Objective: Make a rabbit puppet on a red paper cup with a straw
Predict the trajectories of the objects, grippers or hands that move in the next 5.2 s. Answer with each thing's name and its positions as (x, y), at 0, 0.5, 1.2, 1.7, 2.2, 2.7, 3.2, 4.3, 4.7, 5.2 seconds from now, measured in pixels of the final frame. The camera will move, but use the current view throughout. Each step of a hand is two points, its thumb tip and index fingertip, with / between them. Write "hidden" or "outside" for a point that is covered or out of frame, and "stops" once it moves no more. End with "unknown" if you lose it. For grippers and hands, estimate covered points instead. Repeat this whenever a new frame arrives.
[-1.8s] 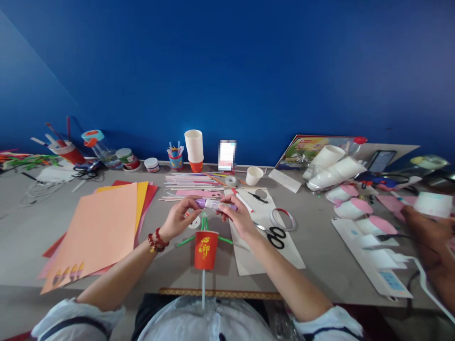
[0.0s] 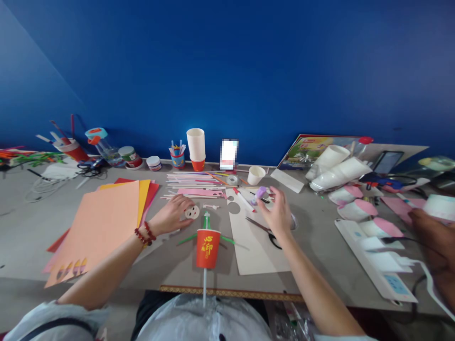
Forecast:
red paper cup with green-armed straw: (208, 249) (208, 249) (207, 249) (211, 245) (199, 257) (194, 244) (210, 249) (211, 241) (212, 234) (217, 234)
paper rabbit head cutout: (193, 212) (212, 219) (223, 201) (230, 199) (233, 198) (231, 200) (223, 223) (229, 211) (220, 209) (218, 206)
left hand: (192, 219)/(196, 207) (211, 226)/(224, 205) (210, 217)/(200, 221) (208, 207)/(201, 212) (197, 204)/(199, 210) (194, 196)/(196, 205) (211, 213)/(215, 216) (214, 216)/(216, 217) (212, 210)/(213, 209) (219, 213)/(219, 211)
right hand: (257, 199)/(266, 189) (216, 211)/(219, 211) (230, 205)/(232, 206) (239, 204)/(240, 206) (239, 204)/(242, 207) (239, 205)/(240, 208) (229, 223)/(229, 225) (239, 211)/(241, 211) (229, 228)/(231, 205) (216, 229)/(226, 202)

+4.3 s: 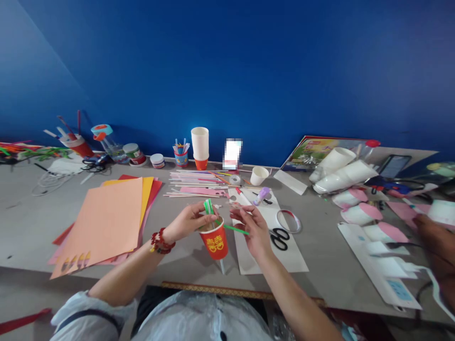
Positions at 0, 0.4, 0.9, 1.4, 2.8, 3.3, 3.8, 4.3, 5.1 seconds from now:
red paper cup with green-armed straw: (215, 240) (215, 233) (220, 233) (222, 235) (224, 231) stops
paper rabbit head cutout: (232, 210) (224, 208) (221, 205) (220, 204) (222, 201) (223, 200) stops
left hand: (217, 215)/(219, 216) (215, 208)/(216, 208) (222, 212)/(222, 210) (224, 216)/(224, 212) (218, 203)/(221, 199) (215, 198)/(216, 198) (217, 198)/(220, 195) stops
right hand: (242, 210)/(244, 210) (232, 228)/(235, 205) (219, 227)/(229, 201) (220, 229)/(229, 204) (225, 223)/(236, 202) stops

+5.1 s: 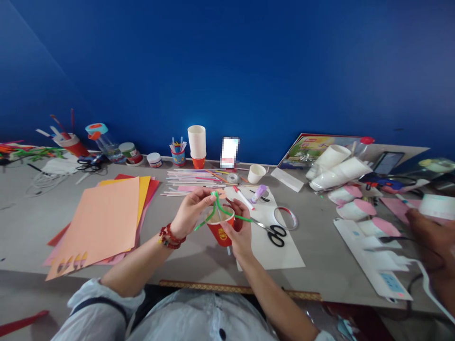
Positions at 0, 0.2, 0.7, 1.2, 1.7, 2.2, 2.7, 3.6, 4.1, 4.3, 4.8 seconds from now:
red paper cup with green-armed straw: (223, 229) (222, 230) (216, 229) (214, 230) (213, 235) (210, 234) (217, 247) stops
paper rabbit head cutout: (222, 196) (222, 197) (222, 199) (242, 199) (244, 201) (260, 196) (240, 199) (224, 199) stops
left hand: (216, 196)/(216, 194) (219, 200)/(216, 196) (217, 200)/(217, 196) (217, 204)/(217, 201) (216, 204)/(216, 200) (210, 207)/(209, 204) (220, 213)/(219, 211) (217, 211)/(221, 209) (215, 215)/(222, 209) stops
right hand: (222, 220)/(235, 201) (222, 220)/(236, 201) (223, 223)/(235, 200) (251, 209)/(256, 200) (252, 205)/(254, 206) (268, 202)/(270, 204) (251, 199)/(252, 201) (223, 210)/(219, 208) (222, 208)/(220, 210) (224, 209)/(222, 212) (225, 209)/(224, 213)

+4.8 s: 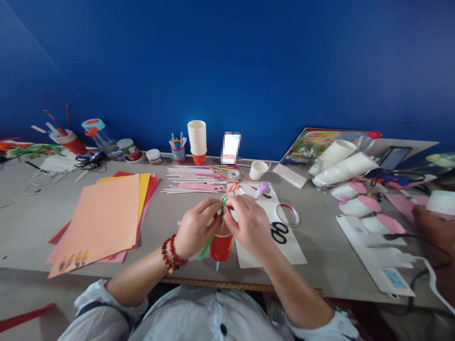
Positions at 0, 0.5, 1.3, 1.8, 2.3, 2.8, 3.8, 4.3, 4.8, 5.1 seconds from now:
paper rabbit head cutout: (229, 197) (226, 195) (222, 198) (226, 200) (222, 195) (221, 193) stops
left hand: (219, 215)/(227, 207) (216, 213)/(225, 205) (214, 205)/(215, 203) (217, 208)/(217, 205) (220, 208)/(223, 204) (220, 207)/(224, 202) (220, 203)/(225, 204) (219, 202)/(224, 206) (217, 202)/(220, 205) (217, 200)/(219, 198)
right hand: (227, 207)/(226, 212) (224, 205)/(222, 209) (248, 202)/(247, 208) (230, 204)/(232, 206) (227, 198)/(228, 201) (225, 197)/(229, 201) (223, 200)/(229, 204) (222, 201)/(230, 205) (220, 201)/(221, 200) (221, 200)/(221, 197)

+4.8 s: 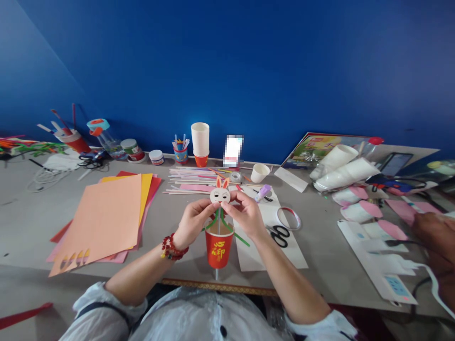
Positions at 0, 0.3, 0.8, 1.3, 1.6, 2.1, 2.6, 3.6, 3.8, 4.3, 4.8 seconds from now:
red paper cup with green-armed straw: (219, 247) (219, 242) (217, 243) (220, 245) (222, 244) (221, 239) (218, 235) (223, 226) (224, 224) (214, 212) (203, 203)
paper rabbit head cutout: (220, 196) (221, 196) (222, 198) (223, 197) (223, 198) (219, 192) (225, 188) (230, 185) (233, 182) (209, 167) (201, 183)
left hand: (219, 204)/(222, 207) (220, 202)/(221, 200) (223, 206)/(223, 201) (223, 206)/(223, 204) (224, 207)/(225, 205) (220, 202)/(220, 201) (214, 202)/(217, 203) (212, 211)/(210, 209) (215, 220)/(216, 205) (210, 213)/(214, 205) (203, 207)/(204, 192)
right hand: (223, 203)/(223, 202) (223, 202)/(224, 199) (220, 200)/(222, 200) (220, 200)/(223, 200) (220, 200)/(223, 199) (222, 203)/(222, 200) (223, 211)/(229, 212) (220, 223)/(223, 207) (219, 218)/(223, 202) (216, 236)/(217, 239) (205, 247)/(207, 258)

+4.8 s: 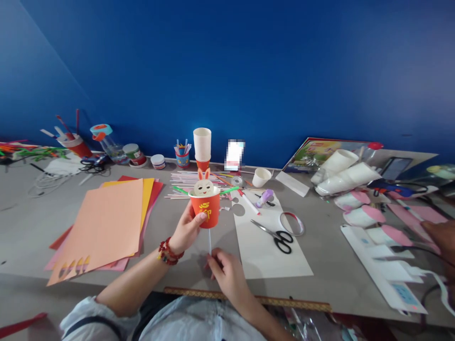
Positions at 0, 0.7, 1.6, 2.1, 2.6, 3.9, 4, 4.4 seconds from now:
red paper cup with green-armed straw: (206, 208) (213, 216) (213, 216) (211, 215) (211, 215) (210, 214) (212, 216) (215, 222)
paper rabbit head cutout: (204, 189) (214, 174) (212, 173) (209, 180) (209, 183) (211, 176) (212, 178) (220, 184)
left hand: (207, 213)/(207, 197) (213, 221)/(211, 205) (214, 222)/(211, 204) (215, 224)/(209, 208) (214, 223)/(210, 204) (213, 218)/(210, 204) (213, 220)/(212, 205) (215, 228)/(216, 210)
right hand: (208, 254)/(209, 265) (209, 244)/(213, 255) (209, 242)/(214, 252) (208, 243)/(217, 253) (209, 245)/(210, 257) (225, 229)/(224, 226) (233, 220)/(231, 217) (239, 212)/(237, 212)

